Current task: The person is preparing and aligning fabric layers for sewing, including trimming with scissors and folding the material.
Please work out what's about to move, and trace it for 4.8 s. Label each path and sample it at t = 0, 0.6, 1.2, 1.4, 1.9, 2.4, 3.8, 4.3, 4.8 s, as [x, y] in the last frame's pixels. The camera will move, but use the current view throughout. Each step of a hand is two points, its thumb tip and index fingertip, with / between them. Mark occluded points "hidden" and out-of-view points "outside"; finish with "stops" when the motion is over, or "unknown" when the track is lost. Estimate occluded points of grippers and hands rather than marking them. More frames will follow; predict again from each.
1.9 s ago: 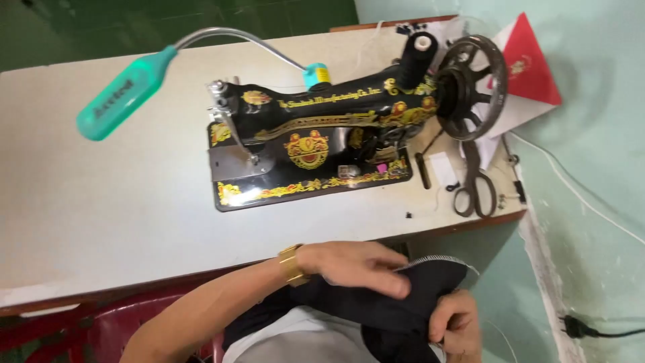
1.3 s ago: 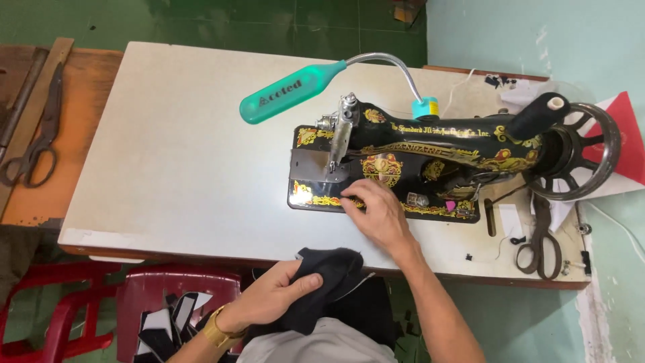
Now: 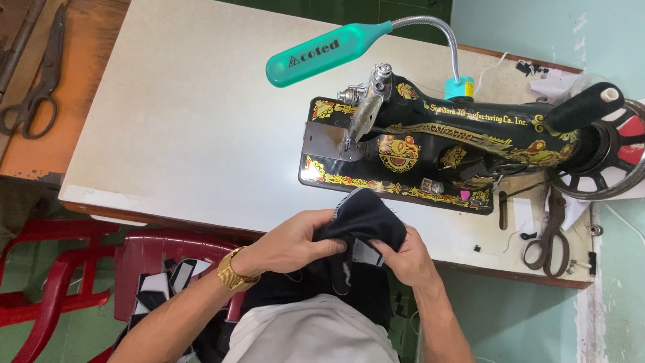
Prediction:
black trouser panel with white pocket lining: [358, 232] [361, 236] [370, 242] [381, 245] [381, 243] [383, 252] [385, 249] [380, 256] [374, 268]
left hand: [344, 244]/[359, 235] [358, 246]/[364, 250] [360, 264]/[359, 264] [349, 251]/[347, 254] [357, 242]/[356, 239] [347, 255]/[362, 239] [362, 239]/[354, 186] [332, 245]/[332, 243] [361, 252]/[366, 254]
right hand: [377, 239]/[366, 226] [371, 248]/[363, 234] [367, 264]/[360, 242] [368, 260]/[367, 241] [378, 243]/[384, 225] [375, 253]/[395, 240] [421, 225]/[412, 207] [409, 230]/[393, 235] [388, 245]/[391, 263]

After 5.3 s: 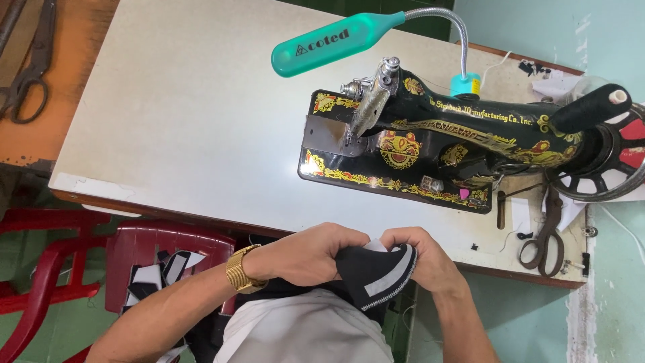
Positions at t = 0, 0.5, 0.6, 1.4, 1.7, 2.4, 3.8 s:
black trouser panel with white pocket lining: [373, 274] [381, 264] [377, 253] [407, 244] [393, 233] [382, 225] [406, 223]
left hand: [352, 269]/[373, 268] [332, 245]/[353, 248] [367, 242]/[366, 240] [401, 272]/[383, 205] [364, 231]/[370, 219] [372, 275]/[380, 257] [331, 218]/[323, 235]
right hand: [376, 264]/[382, 264] [397, 247]/[390, 254] [394, 240]/[391, 245] [420, 242]/[434, 218] [440, 215]/[443, 187] [413, 205]/[403, 200] [503, 158]/[479, 150]

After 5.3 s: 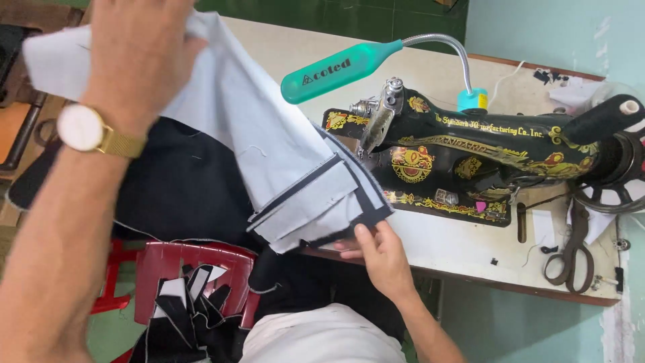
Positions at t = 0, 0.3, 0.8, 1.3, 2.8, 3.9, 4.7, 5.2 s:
black trouser panel with white pocket lining: [227, 161] [234, 171] [238, 163] [225, 144] [224, 146] [226, 152] stops
left hand: [208, 58]/outside [225, 124]/[196, 106] [259, 112]/[242, 86] [257, 167]/[241, 142] [306, 209]/[303, 211] [328, 205]/[322, 197] [321, 203]/[322, 202] [321, 206]/[333, 207]
right hand: [363, 228]/[365, 235] [382, 199]/[375, 188] [333, 202]/[334, 174] [319, 231]/[323, 185] [324, 240]/[325, 202] [348, 216]/[342, 210] [344, 221]/[336, 215] [343, 224]/[337, 219]

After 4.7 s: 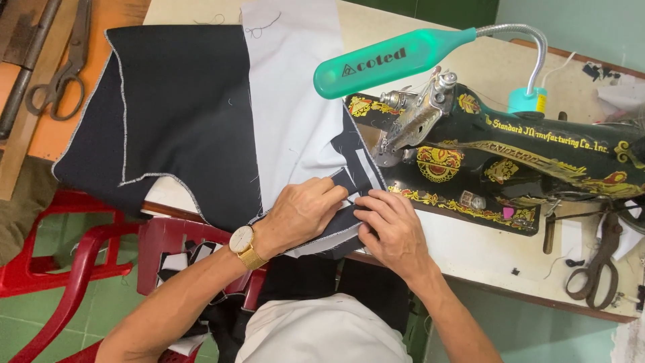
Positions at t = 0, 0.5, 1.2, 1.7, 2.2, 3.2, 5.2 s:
black trouser panel with white pocket lining: [237, 141] [235, 141] [236, 142] [238, 141] [239, 143] [237, 143] [523, 347]
left hand: [339, 201]/[340, 200] [339, 204]/[351, 205] [330, 203]/[342, 200] [332, 210]/[343, 206] [334, 205]/[346, 206] [322, 255]/[324, 230] [516, 346]/[544, 335]
right hand: [361, 220]/[354, 214] [360, 224]/[354, 218] [361, 224]/[353, 217] [362, 224]/[354, 218] [363, 224]/[354, 217] [351, 229]/[346, 206] outside

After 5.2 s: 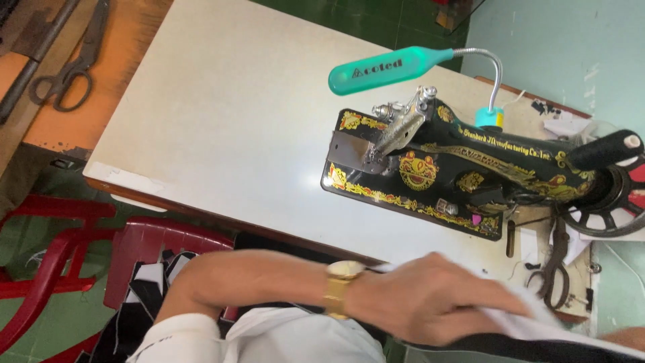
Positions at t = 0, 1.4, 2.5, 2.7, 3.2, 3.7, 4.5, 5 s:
black trouser panel with white pocket lining: [494, 333] [306, 192] [307, 192] [311, 193] [311, 194] [305, 193] stops
left hand: [487, 317]/[509, 306] [320, 190]/[331, 172] [328, 208]/[337, 175] [326, 207]/[335, 174] [328, 208]/[338, 175] [329, 208]/[340, 175] [323, 203]/[338, 175] [330, 206]/[339, 177]
right hand: [620, 353]/[596, 327] [338, 197]/[335, 178] [345, 197]/[344, 184] [370, 203]/[373, 201] [363, 208]/[366, 207] [355, 224]/[345, 203] [340, 235]/[326, 211] [344, 215]/[355, 199]

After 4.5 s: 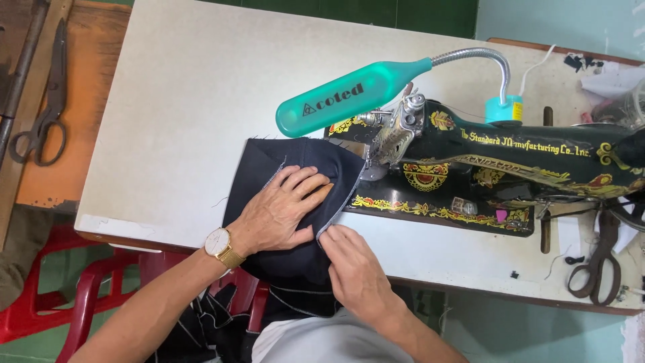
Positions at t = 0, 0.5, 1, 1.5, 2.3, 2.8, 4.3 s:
left hand: [317, 223]/[330, 189] [325, 225]/[332, 190] [325, 227]/[331, 191] [326, 223]/[331, 184] [330, 222]/[335, 183] stops
right hand: [339, 257]/[320, 233] [344, 227]/[354, 208] [344, 234]/[356, 224] [350, 233]/[351, 218] [350, 232]/[349, 216] [360, 242]/[350, 215] [359, 203]/[370, 219]

